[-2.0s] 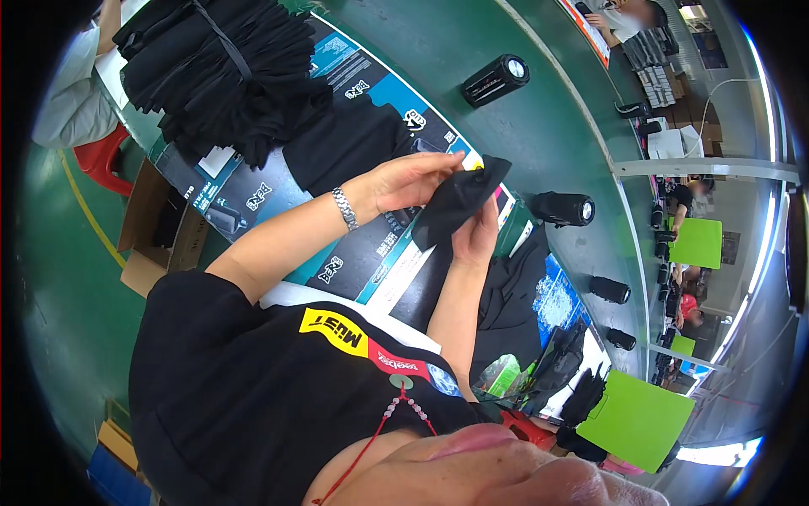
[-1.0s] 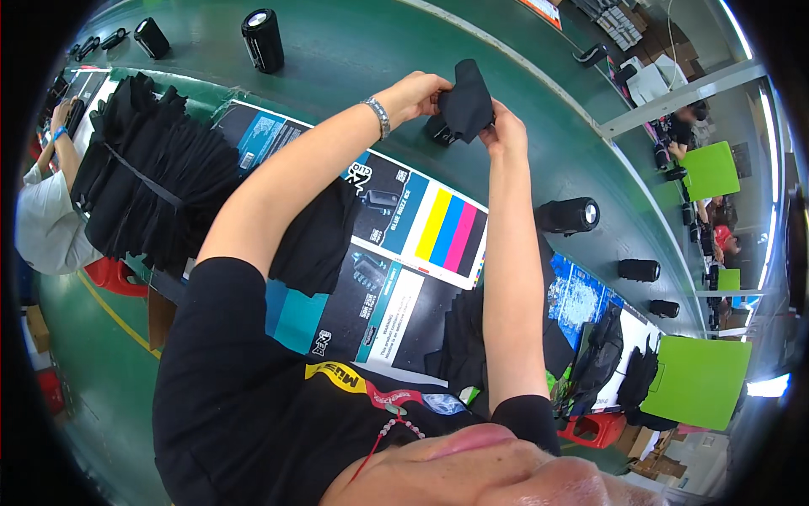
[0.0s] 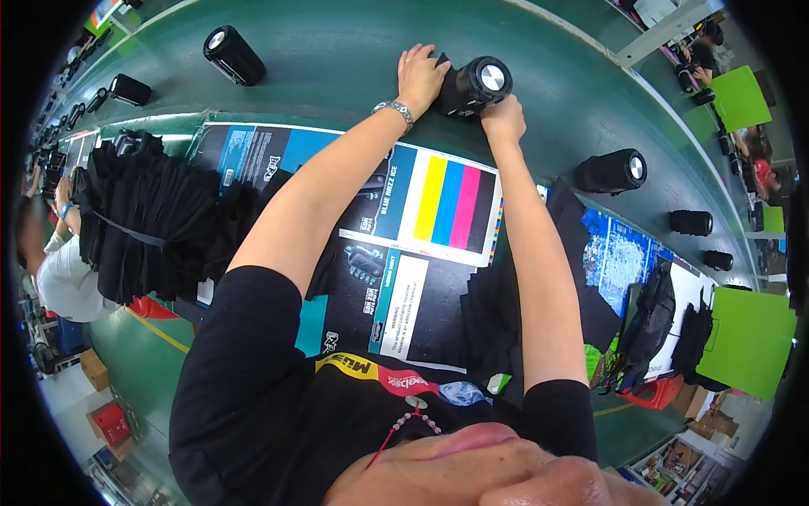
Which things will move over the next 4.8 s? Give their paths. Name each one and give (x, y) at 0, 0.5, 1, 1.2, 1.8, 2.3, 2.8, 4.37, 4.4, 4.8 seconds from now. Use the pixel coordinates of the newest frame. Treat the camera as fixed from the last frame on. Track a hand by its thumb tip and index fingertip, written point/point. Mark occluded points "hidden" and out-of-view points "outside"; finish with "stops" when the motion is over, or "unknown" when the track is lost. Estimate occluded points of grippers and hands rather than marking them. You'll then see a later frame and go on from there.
black cylindrical speaker: (475, 86) (515, 88) (555, 99) (535, 80) (554, 91) (519, 91) (528, 92) (441, 258) stops
black fabric sleeve: (458, 91) (483, 88) (486, 49) (480, 47) (505, 57) (489, 64) (502, 103) hidden hidden hidden
black fabric sleeve: hidden hidden hidden hidden hidden hidden hidden (321, 209) (320, 206) (289, 194)
left hand: (450, 62)/(441, 56) (488, 46)/(472, 36) (432, 25)/(439, 27) (488, 26)/(487, 18) (508, 37)/(504, 32) (469, 15)/(491, 36) (471, 50)/(498, 74) (298, 171)/(297, 158) (293, 173)/(294, 161) (286, 205)/(301, 197)
right hand: (491, 99)/(490, 96) (507, 77)/(494, 89) (462, 91)/(502, 60) (452, 88)/(499, 51) (473, 66)/(494, 51) (544, 41)/(499, 53) (517, 68)/(502, 62) (361, 176)/(368, 162) (357, 179)/(365, 168) (371, 186)/(392, 189)

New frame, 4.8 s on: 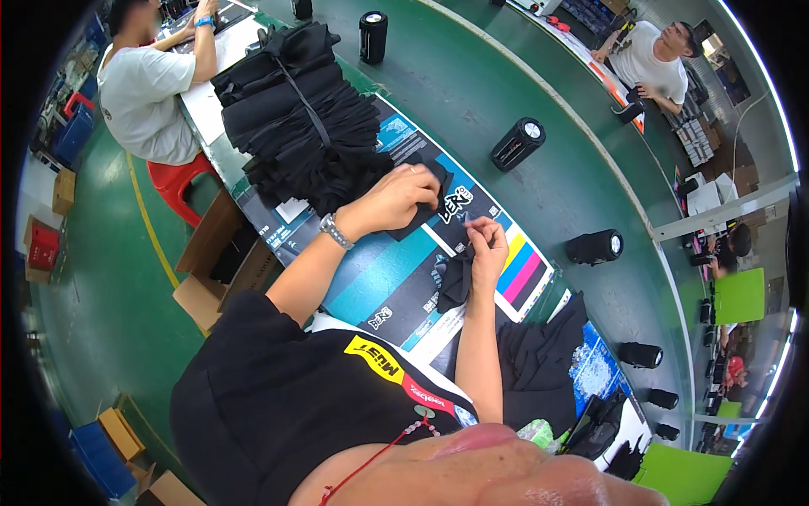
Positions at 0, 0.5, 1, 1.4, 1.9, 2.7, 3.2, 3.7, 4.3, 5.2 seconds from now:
black cylindrical speaker: (517, 144) (517, 144) (517, 144) (517, 144) (517, 144) (517, 144) (517, 144) (517, 144) (582, 189) (577, 215)
black fabric sleeve: (421, 192) (416, 187) (441, 233) (469, 235) (553, 183) (552, 182) (568, 215) (550, 207) (575, 184) (561, 200)
black fabric sleeve: (455, 281) (458, 280) (447, 287) (482, 292) (541, 238) (545, 237) (550, 258) (534, 258) (546, 257) (553, 265)
left hand: (412, 198)/(428, 201) (404, 211)/(413, 204) (445, 234)/(452, 225) (464, 220)/(466, 219) (554, 160)/(555, 155) (566, 158)/(560, 167) (567, 188)/(566, 196) (569, 171)/(563, 182) (567, 150)/(594, 172) (583, 189)/(573, 192)
right hand: (472, 227)/(486, 237) (477, 228)/(482, 227) (470, 231)/(476, 202) (484, 229)/(489, 226) (579, 190)/(581, 190) (570, 189)/(563, 184) (581, 215)/(573, 213) (565, 220)/(563, 220) (583, 206)/(561, 207) (568, 212)/(580, 212)

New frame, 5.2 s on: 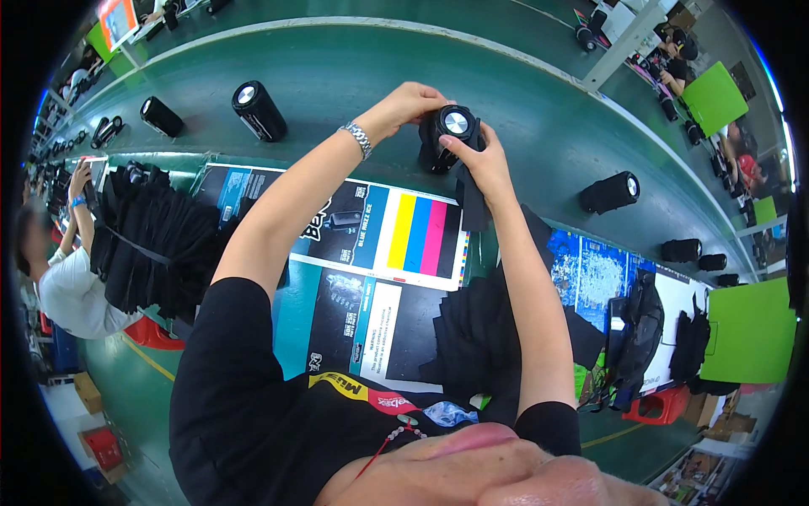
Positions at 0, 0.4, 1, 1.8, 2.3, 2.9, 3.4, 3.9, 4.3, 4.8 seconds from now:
black cylindrical speaker: (449, 137) (460, 142) (483, 147) (511, 163) (505, 159) (542, 211) stops
black fabric sleeve: (436, 126) (469, 117) (486, 131) (509, 139) (493, 167) hidden hidden hidden hidden hidden
black fabric sleeve: hidden hidden hidden hidden hidden (536, 199) (368, 210) (374, 217) (377, 217) (367, 232)
black fabric sleeve: (471, 200) (484, 204) (483, 192) (499, 196) (482, 198) (568, 207) (397, 267) (398, 275) (396, 275) (392, 280)
left hand: (454, 98)/(449, 108) (464, 106)/(462, 99) (464, 86)/(497, 109) (499, 94)/(522, 126) (489, 106)/(517, 137) (431, 132)/(441, 136) (358, 209)/(372, 204) (356, 212)/(369, 203) (360, 211)/(374, 216) (362, 216)/(370, 212)
right hand: (445, 137)/(471, 122) (455, 140)/(474, 135) (508, 99)/(494, 108) (543, 115)/(513, 122) (531, 143)/(511, 134) (610, 150)/(589, 163) (419, 202)/(407, 202) (393, 215)/(384, 217) (382, 217)/(379, 215) (375, 223)/(380, 218)

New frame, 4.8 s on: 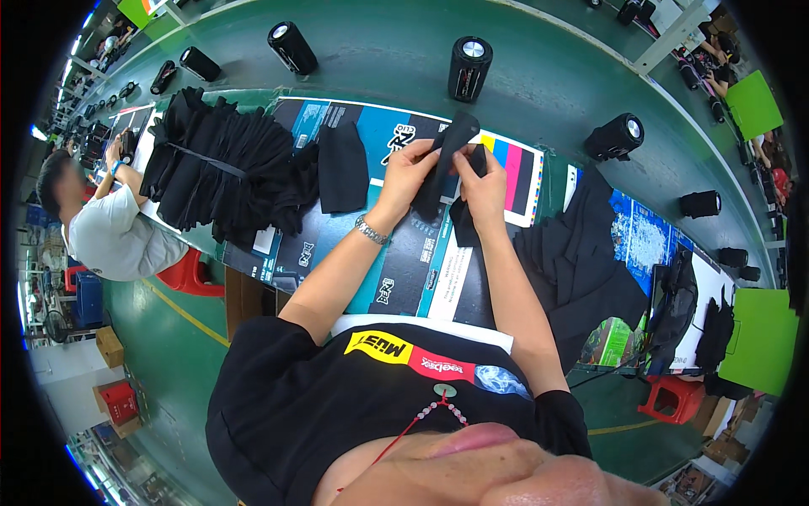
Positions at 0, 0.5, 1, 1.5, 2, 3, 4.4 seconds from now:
black cylindrical speaker: (469, 70) (469, 70) (469, 70) (469, 70) (469, 70) (600, 99) (576, 89)
black fabric sleeve: (442, 164) (445, 150) (494, 76) (511, 70) (518, 81) (544, 115) (540, 70)
black fabric sleeve: (464, 213) (475, 214) (524, 141) (526, 117) (533, 133) hidden hidden
left hand: (438, 149)/(445, 147) (420, 119)/(441, 120) (470, 56)/(473, 60) (496, 59)/(496, 66) (522, 60)/(527, 69) (569, 92)/(555, 74) (540, 65)/(529, 65)
right hand: (452, 156)/(456, 153) (456, 154)/(457, 152) (524, 69)/(530, 65) (533, 58)/(529, 64) (541, 82)/(539, 84) (552, 106)/(556, 110) (526, 91)/(537, 87)

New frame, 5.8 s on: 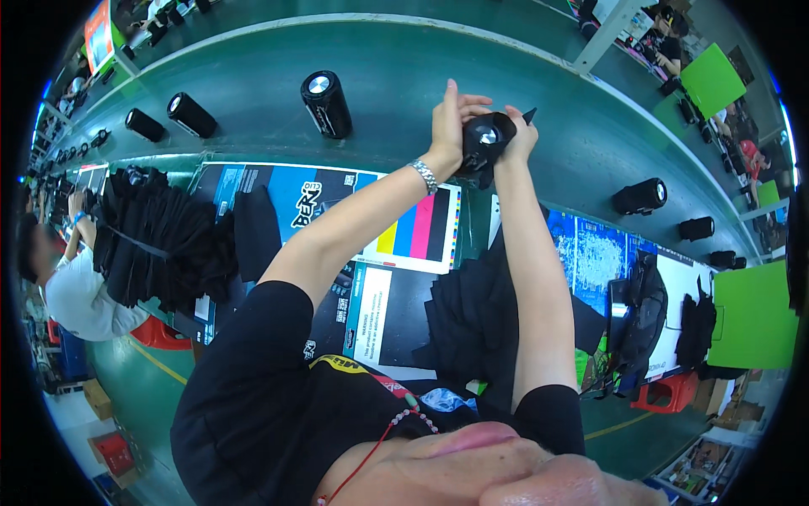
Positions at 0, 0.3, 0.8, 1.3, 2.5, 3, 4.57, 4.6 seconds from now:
black cylindrical speaker: (482, 144) (501, 142) (555, 185) stops
black fabric sleeve: (487, 133) (493, 156) hidden hidden hidden hidden hidden hidden
black fabric sleeve: (485, 175) (521, 126) (585, 169) (358, 206) (356, 215) (434, 104) (466, 134) (465, 134)
left hand: (459, 80)/(494, 105) (478, 100)/(495, 123) (416, 108)/(429, 115) (348, 195)/(353, 193) (331, 191)/(332, 179) (409, 77)/(405, 76) (458, 109)/(456, 106) (458, 109)/(456, 106)
right hand: (520, 107)/(514, 104) (517, 118)/(512, 118) (625, 126)/(606, 125) (392, 181)/(370, 188) (371, 205)/(369, 198) (463, 91)/(468, 90) (500, 135)/(496, 136) (500, 135)/(497, 136)

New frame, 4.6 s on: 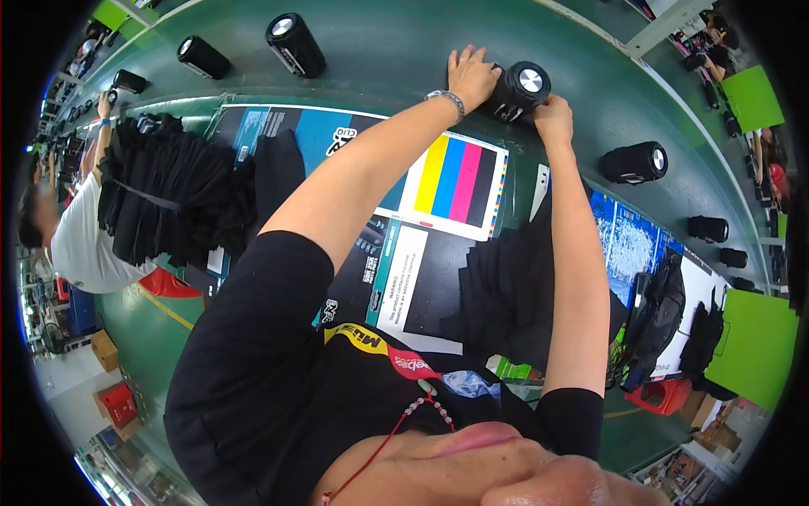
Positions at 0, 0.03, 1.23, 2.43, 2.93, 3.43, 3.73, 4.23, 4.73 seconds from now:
black cylindrical speaker: (518, 92) (518, 92) (515, 73) (518, 75) (523, 73) (541, 89) (547, 94) (564, 105) (579, 121)
black fabric sleeve: (503, 96) (503, 96) (514, 69) (515, 58) (522, 49) (551, 73) (562, 73) (560, 115) hidden
left hand: (497, 69)/(494, 66) (497, 70)/(494, 66) (453, 19)/(506, 32) (537, 51)/(504, 51) (540, 38)/(512, 32) (560, 70)/(546, 57) (551, 16)/(564, 40) (540, 58)/(563, 86) (334, 150)/(314, 135)
right hand: (540, 103)/(535, 102) (540, 102)/(536, 102) (555, 77)/(531, 79) (495, 77)/(533, 68) (503, 76)/(533, 71) (517, 79)/(530, 66) (608, 78)/(568, 68) (581, 92)/(569, 88) (641, 134)/(628, 130)

